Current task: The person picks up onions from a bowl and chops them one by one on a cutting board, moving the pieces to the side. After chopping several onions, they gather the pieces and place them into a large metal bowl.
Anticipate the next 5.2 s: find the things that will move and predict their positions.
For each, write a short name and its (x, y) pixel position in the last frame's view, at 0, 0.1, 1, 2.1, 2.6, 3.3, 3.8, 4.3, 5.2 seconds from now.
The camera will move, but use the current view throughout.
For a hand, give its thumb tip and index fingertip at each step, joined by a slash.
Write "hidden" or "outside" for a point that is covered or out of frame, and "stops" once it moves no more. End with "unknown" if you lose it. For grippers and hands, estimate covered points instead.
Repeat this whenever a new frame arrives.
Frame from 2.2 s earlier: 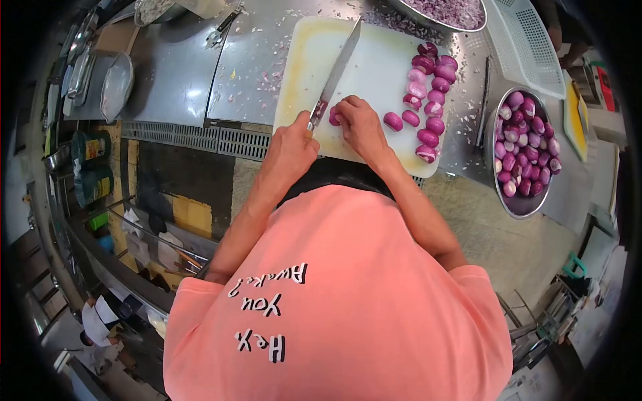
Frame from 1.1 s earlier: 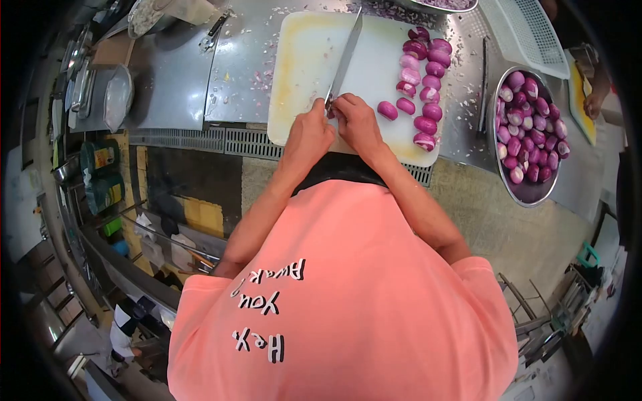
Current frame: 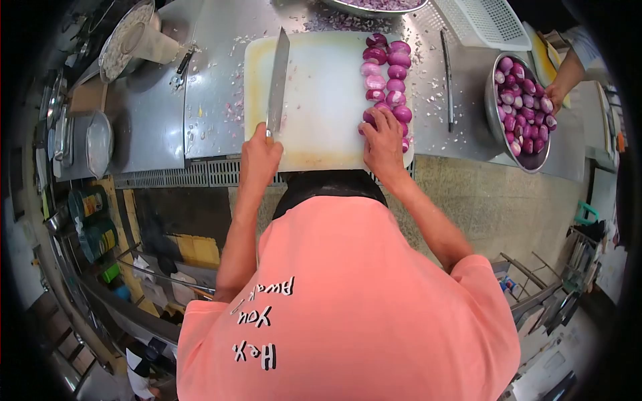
cleaver with wooden handle: (278, 85) (293, 85) (412, 186) (333, 391) (356, 369) (399, 276) (291, 173) (250, 102) (272, 95)
left hand: (277, 143)/(271, 135) (291, 142)/(283, 133) (319, 203)/(343, 194) (271, 359)/(293, 364) (289, 337)/(312, 342) (317, 290)/(340, 277) (266, 238)/(274, 218) (235, 165)/(238, 154) (273, 154)/(260, 143)
right hand: (374, 136)/(365, 124) (373, 137)/(365, 124) (451, 334)/(452, 321) outside outside (437, 359)/(435, 353) (374, 175)/(389, 159) (330, 126)/(343, 103) (318, 114)/(315, 103)

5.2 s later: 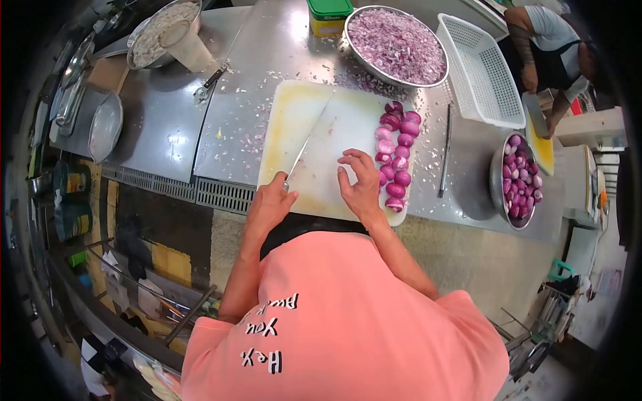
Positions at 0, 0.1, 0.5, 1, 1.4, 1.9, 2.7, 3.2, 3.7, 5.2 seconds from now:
cleaver with wooden handle: (306, 142) (306, 143) (301, 142) (306, 133) (312, 128) (327, 116) (312, 122) (307, 122) (315, 129) (326, 129)
yellow tub with green lid: (329, 15) (329, 15) (329, 15) (329, 15) (329, 15) (329, 15) (329, 15) (329, 15) (329, 15) (284, 16)
left hand: (297, 192)/(286, 180) (294, 194)/(282, 185) (284, 192)/(275, 179) (282, 179)/(275, 168) (291, 172)/(283, 160) (309, 159)/(301, 145) (296, 172)/(290, 159) (291, 171)/(285, 156) (300, 180)/(293, 162) (285, 20)/outside
right hand: (343, 168)/(343, 159) (357, 170)/(358, 161) (370, 186)/(392, 167) (363, 203)/(390, 190) (372, 201)/(396, 182) (384, 154)/(403, 133) (451, 110)/(466, 111) (458, 104)/(482, 111) (425, 95)/(430, 92) (422, 82)/(423, 76)

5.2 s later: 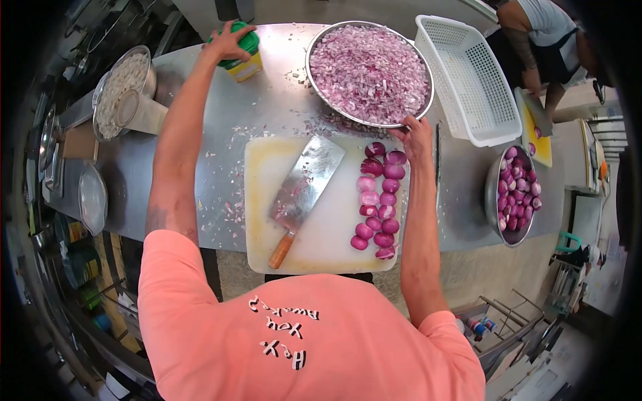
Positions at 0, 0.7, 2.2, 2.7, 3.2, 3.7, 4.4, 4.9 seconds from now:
cleaver with wooden handle: (304, 188) (304, 188) (304, 187) (304, 185) (310, 177) (301, 184) (277, 201) (298, 206)
metal bowl of chopped onions: (369, 74) (308, 72) (306, 101) stops
yellow tub with green lid: (239, 53) (215, 65) (216, 104) stops
peeled red onion half: (359, 243) (359, 243) (359, 243) (359, 243) (359, 243) (359, 243) (316, 227) (306, 217)
left hand: (240, 59)/(253, 25) (216, 73)/(230, 35) (290, 258)/(282, 243) (295, 242)/(283, 237) (320, 221)/(308, 216) (294, 236)/(288, 223) (266, 253)/(261, 248) (282, 258)/(275, 255)
right hand: (404, 115)/(405, 104) (345, 101)/(349, 88) (369, 265)/(378, 258) (396, 236)/(401, 230) (415, 230)/(415, 224) (376, 227)/(376, 220) (324, 232)/(321, 228) (315, 221)/(306, 217)

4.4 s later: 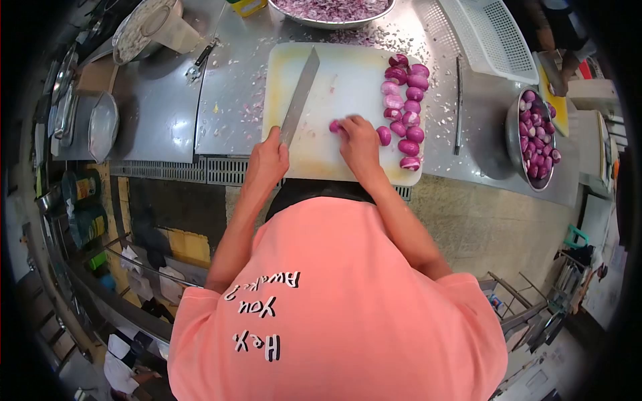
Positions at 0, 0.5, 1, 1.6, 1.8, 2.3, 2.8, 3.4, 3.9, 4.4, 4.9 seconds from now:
cleaver with wooden handle: (299, 98) (320, 103) (324, 103) (331, 97) (330, 102) (327, 102) (331, 100) (323, 100) (333, 101) (338, 104) (306, 106)
peeled red onion half: (338, 126) (327, 114) (329, 114) (330, 114) (332, 115) (327, 115) (332, 115) (328, 115) (331, 117) hidden hidden
peeled red onion half: (383, 135) (383, 135) (383, 135) (383, 135) (383, 135) (383, 135) (383, 135) (383, 135) (383, 135) (363, 125) (343, 115)
left hand: (282, 141)/(278, 137) (299, 146)/(292, 144) (305, 148)/(301, 142) (311, 143)/(307, 137) (311, 148)/(308, 143) (305, 148)/(303, 143) (310, 146)/(308, 141) (306, 144)/(302, 138) (313, 147)/(311, 141) (317, 147)/(313, 140) (289, 148)/(281, 136)
right hand: (346, 128)/(344, 123) (337, 116)/(328, 111) (337, 115)/(329, 110) (339, 119)/(334, 113) (339, 116)/(335, 113) (337, 113)/(332, 109) (338, 112)/(335, 108) (339, 119)/(335, 116) (339, 117)/(335, 114) (372, 122)/(372, 116) (351, 117)/(346, 110)

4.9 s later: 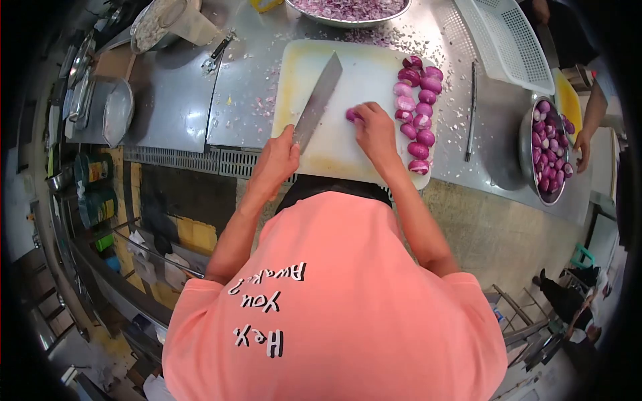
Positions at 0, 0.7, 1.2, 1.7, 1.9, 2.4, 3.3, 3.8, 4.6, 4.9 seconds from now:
cleaver with wooden handle: (317, 103) (329, 107) (333, 107) (339, 109) (340, 110) (342, 112) (344, 111) (336, 105) (353, 96) (356, 92)
peeled red onion half: (354, 114) (335, 105) (339, 106) (342, 109) (343, 110) (346, 112) stops
left hand: (297, 143)/(291, 131) (311, 146)/(306, 132) (306, 151)/(303, 135) (305, 154)/(305, 143) (304, 155)/(304, 145) (304, 159)/(308, 145) (313, 155)/(310, 143) (310, 150)/(307, 140) (327, 139)/(326, 124) (334, 134)/(331, 125)
right hand: (361, 116)/(357, 109) (347, 111)/(339, 103) (348, 109)/(344, 105) (351, 112)/(348, 109) (351, 113)/(349, 109) (353, 115)/(351, 111) (354, 113)/(350, 108) (357, 115)/(351, 112) stops

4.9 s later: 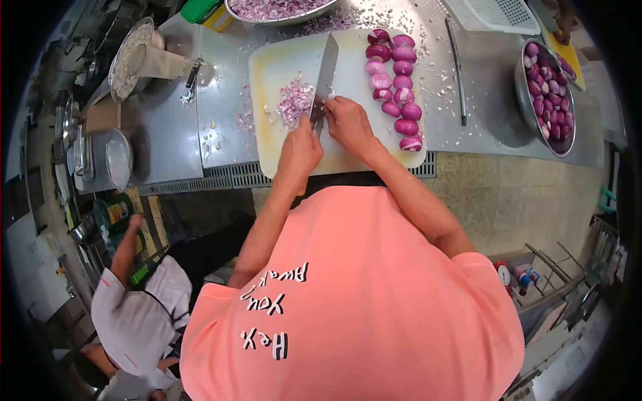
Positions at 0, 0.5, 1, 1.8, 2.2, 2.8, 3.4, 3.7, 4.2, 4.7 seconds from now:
cleaver with wooden handle: (323, 84) (333, 107) (306, 94) (315, 95) (326, 91) (329, 91) (312, 97) (318, 97) (334, 100) (326, 100)
peeled red onion half: (391, 109) (390, 108) (318, 112) (320, 114) (324, 115) (327, 115) (324, 112) (324, 112) hidden hidden
left hand: (312, 132)/(307, 124) (311, 147)/(305, 129) (293, 143)/(286, 127) (298, 148)/(296, 133) (304, 145)/(303, 131) (309, 138)/(308, 125) (298, 148)/(292, 130) (301, 149)/(296, 130) (316, 148)/(313, 130) (307, 152)/(305, 133)
right hand: (333, 110)/(329, 108) (396, 111)/(393, 104) (329, 113)/(320, 106) (330, 113)/(324, 109) (331, 114)/(328, 112) (335, 115)/(331, 112) (422, 207)/(423, 213) (419, 214)/(409, 220) (413, 219)/(405, 223) (410, 223)/(403, 226)

